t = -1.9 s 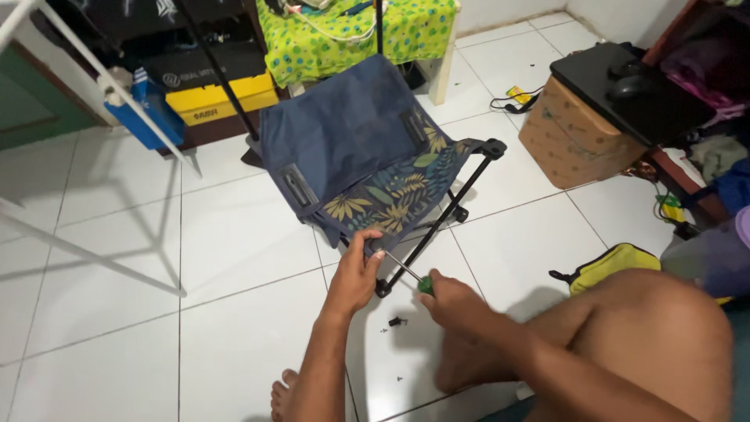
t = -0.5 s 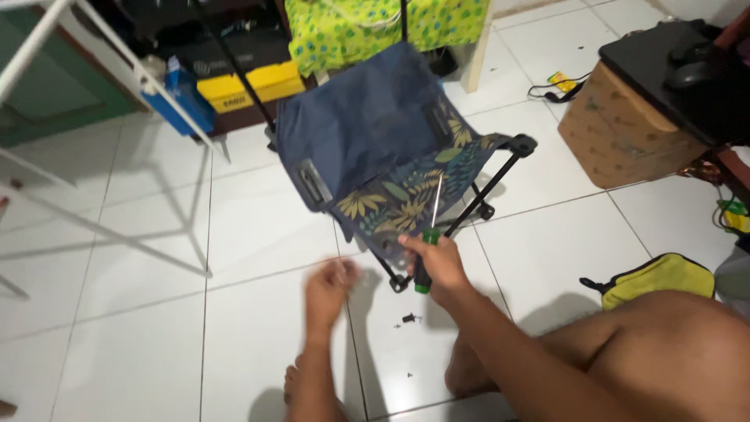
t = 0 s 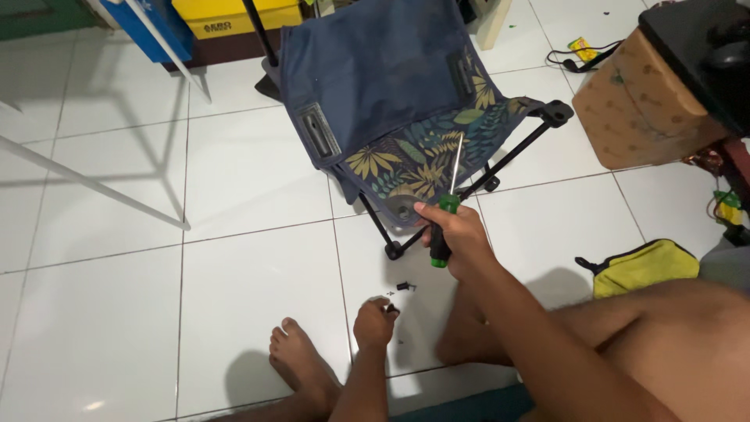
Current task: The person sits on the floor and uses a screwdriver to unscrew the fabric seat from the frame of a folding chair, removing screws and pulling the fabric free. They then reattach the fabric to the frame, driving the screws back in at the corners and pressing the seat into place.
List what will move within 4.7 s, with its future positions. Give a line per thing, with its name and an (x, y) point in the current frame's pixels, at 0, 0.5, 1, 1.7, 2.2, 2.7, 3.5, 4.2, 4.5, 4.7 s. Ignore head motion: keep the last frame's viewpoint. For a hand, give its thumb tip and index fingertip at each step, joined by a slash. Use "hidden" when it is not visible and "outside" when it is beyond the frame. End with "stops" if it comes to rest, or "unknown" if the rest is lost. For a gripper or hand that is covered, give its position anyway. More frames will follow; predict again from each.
green-handled screwdriver: (449, 204) (447, 209) (458, 190) (452, 150) (485, 119) outside outside outside (405, 79) (464, 147)
navy leaf-print fabric seat: (387, 105) (387, 98) (387, 106) (379, 106) (387, 97) (386, 118) outside outside (146, 282) (178, 294)
left hand: (398, 311)/(386, 297) (377, 204)/(378, 201) (396, 220)/(399, 212) (331, 142)/(316, 154) (244, 98)/(270, 108) (270, 108)/(271, 110) outside outside outside (56, 253)/(40, 260)
right hand: (419, 208)/(422, 219) (417, 207)/(424, 217) (428, 188)/(432, 194) (437, 157)/(438, 159) (460, 143)/(461, 139) outside outside outside (388, 114)/(393, 115) (442, 173)/(435, 167)

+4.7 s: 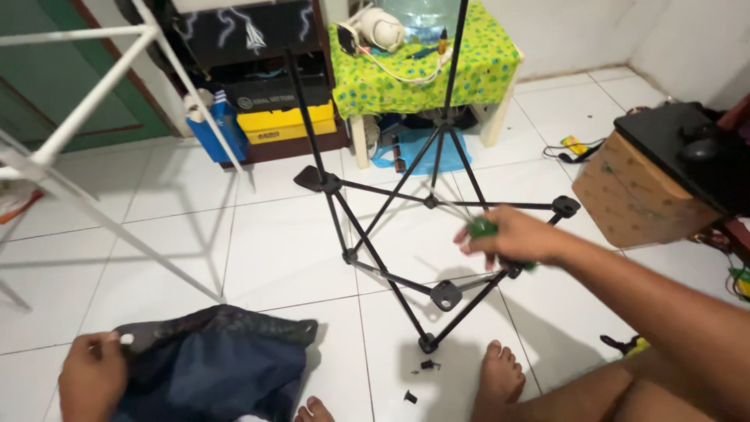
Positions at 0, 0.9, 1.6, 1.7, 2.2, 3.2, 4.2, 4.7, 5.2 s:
green-handled screwdriver: (480, 229) (466, 270) (497, 231) (527, 221) (447, 213) (457, 178) (437, 250) (435, 245) (421, 227)
navy leaf-print fabric seat: (211, 369) (216, 331) stops
black folding chair frame: (416, 234) (419, 218) (418, 221) (415, 219) (417, 210) (412, 210) (376, 244) (355, 251) (378, 248)
left hand: (119, 323)/(104, 330) (326, 175)/(317, 169) (337, 213)/(353, 194) (321, 198)/(346, 178) (371, 196)/(408, 192) (434, 226)/(403, 172) (413, 261)/(340, 239) (386, 255)/(343, 229) (366, 226)/(343, 208)
right hand: (464, 250)/(457, 245) (437, 281)/(450, 268) (464, 221)/(477, 199) (501, 209)/(510, 192) (462, 201)/(436, 197) (425, 204)/(427, 188) (408, 264)/(409, 234) (407, 257)/(407, 234) (385, 242)/(388, 233)

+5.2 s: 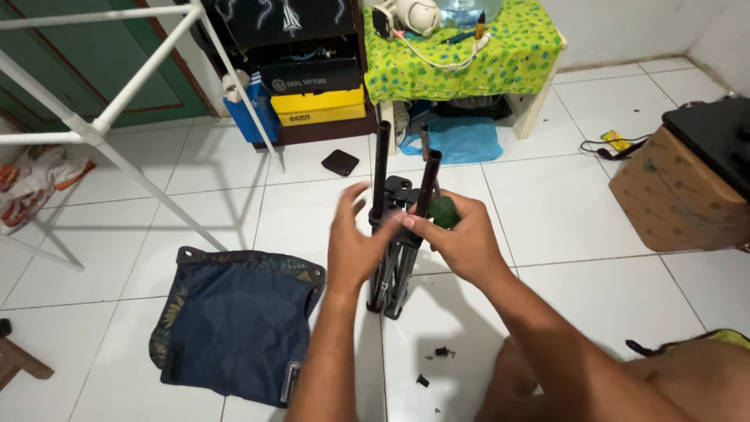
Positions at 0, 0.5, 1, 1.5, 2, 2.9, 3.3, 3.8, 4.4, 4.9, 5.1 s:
green-handled screwdriver: (442, 211) (493, 191) (508, 218) (484, 214) (453, 230) (475, 231) (444, 221) (419, 300) outside (594, 145) (512, 232)
navy leaf-print fabric seat: (237, 326) (237, 326) (237, 326) (237, 326) (237, 326) (232, 317) (217, 330) hidden (305, 216) (315, 46) (381, 72)
black folding chair frame: (398, 229) (405, 219) (430, 199) (445, 190) (451, 200) (437, 197) (438, 194) (412, 220) stops
left hand: (388, 207)/(367, 189) (362, 119)/(367, 117) (355, 87)/(352, 89) (365, 111)/(365, 117) (384, 117)/(378, 116) (322, 363)/(292, 339) (227, 271)/(223, 265) (34, 108)/(43, 72) outside outside outside
right hand: (406, 224)/(409, 215) (452, 194)/(455, 196) (470, 215)/(483, 216) (450, 211)/(460, 214) (420, 230)/(438, 237) (439, 237)/(444, 236) (413, 228)/(419, 219) (393, 321)/(402, 264) (688, 4)/outside outside (459, 244)/(478, 133)

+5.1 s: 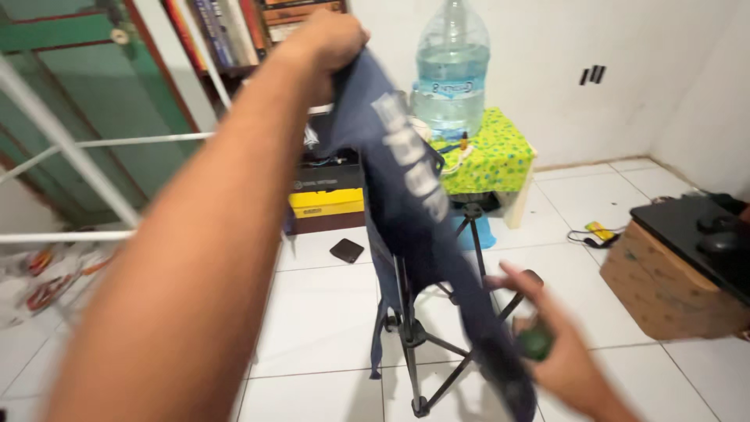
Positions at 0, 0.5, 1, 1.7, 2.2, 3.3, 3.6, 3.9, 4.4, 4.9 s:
green-handled screwdriver: (533, 341) (507, 274) (588, 194) hidden hidden (544, 289) (531, 276) (510, 245) (494, 244) (483, 240)
navy leaf-print fabric seat: (416, 211) (443, 128) (567, 125) (485, 194) (465, 177) (462, 272) (473, 278) (487, 265) (463, 272) (488, 250)
left hand: (369, 30)/(369, 36) outside unknown
right hand: (487, 351)/(494, 253) (482, 276)/(498, 248) (549, 187)/(544, 178) (573, 130)/(573, 129) (561, 106)/(567, 102) (527, 308)/(539, 308) (507, 294)/(518, 299) (483, 263)/(493, 266) (464, 266)/(480, 267) (451, 254)/(469, 255)

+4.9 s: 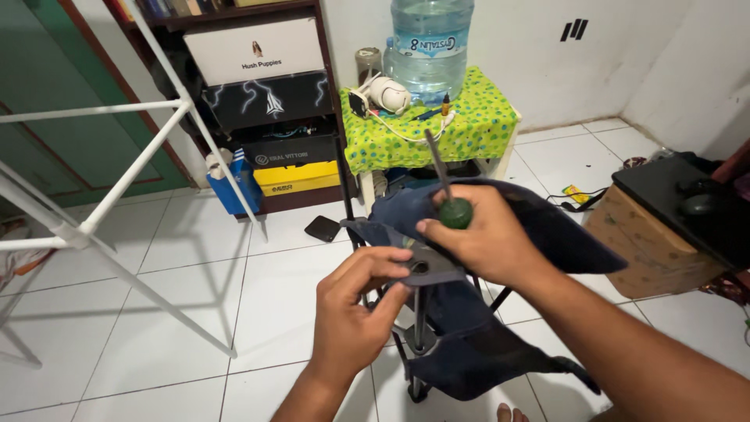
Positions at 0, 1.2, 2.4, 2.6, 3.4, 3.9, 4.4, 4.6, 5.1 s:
green-handled screwdriver: (455, 211) (566, 179) (549, 192) (595, 195) (575, 214) (558, 243) (550, 272) (550, 280) (536, 286)
navy leaf-print fabric seat: (475, 287) (458, 268) (452, 250) (467, 239) (455, 234) (438, 244) (426, 255) (427, 252) (444, 284)
black folding chair frame: (418, 328) (418, 328) (418, 328) (418, 328) (418, 328) (440, 329) (419, 343) (419, 346) (440, 372)
left hand: (409, 291)/(405, 278) (431, 316)/(413, 302) (455, 341)/(432, 331) (455, 343)/(429, 312) (463, 315)/(447, 290) (472, 300)/(463, 283) (474, 303)/(464, 290) (477, 309)/(461, 294) (383, 283)/(382, 273)
right hand: (420, 229)/(440, 229) (558, 140)/(558, 141) (511, 208)/(525, 198) (537, 207)/(552, 196) (527, 222)/(543, 218) (508, 251)/(523, 247) (506, 272)/(524, 271) (497, 288)/(510, 281) (505, 294)/(514, 282)

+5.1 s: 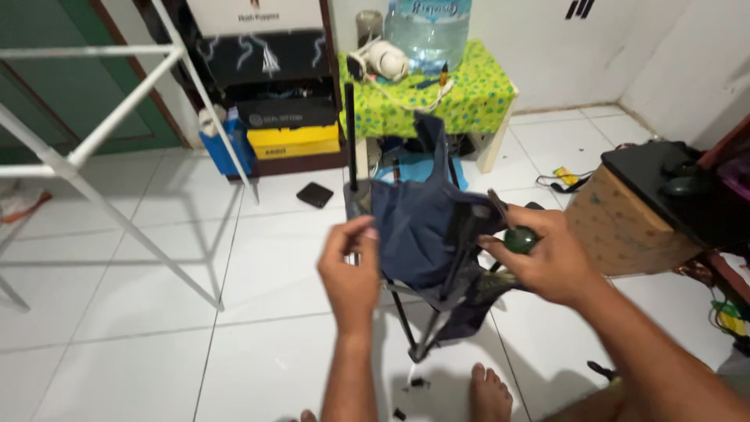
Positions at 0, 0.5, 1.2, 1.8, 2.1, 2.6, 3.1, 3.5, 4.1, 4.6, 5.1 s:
green-handled screwdriver: (519, 238) (688, 190) (475, 106) (525, 64) (517, 62) (463, 114) (468, 141) (493, 133) (619, 138) (595, 239) (461, 379)
navy leaf-print fabric seat: (431, 234) (528, 190) (521, 222) (517, 178) (516, 179) (503, 208) (505, 214) (503, 215) (462, 186) (436, 189) (436, 189)
black folding chair frame: (422, 311) (469, 271) (471, 285) (464, 279) (464, 278) (449, 282) (448, 284) (450, 287) (441, 281) (414, 284) (414, 284)
left hand: (372, 229)/(371, 219) (368, 235)/(364, 226) (426, 160)/(455, 161) (428, 169)/(445, 184) (428, 169)/(440, 183) (420, 166)/(408, 144) (425, 156)/(430, 147) (430, 168)/(431, 160) (389, 192)/(382, 181) (350, 235)/(340, 239) (404, 408)/(399, 396)
right hand: (489, 244)/(499, 235) (644, 196)/(659, 198) (476, 126)/(492, 111) (477, 93)/(486, 93) (469, 90)/(479, 91) (445, 145)/(448, 132) (453, 167)/(458, 154) (480, 145)/(480, 109) (571, 142)/(585, 133) (566, 220)/(560, 228) (448, 386)/(464, 381)

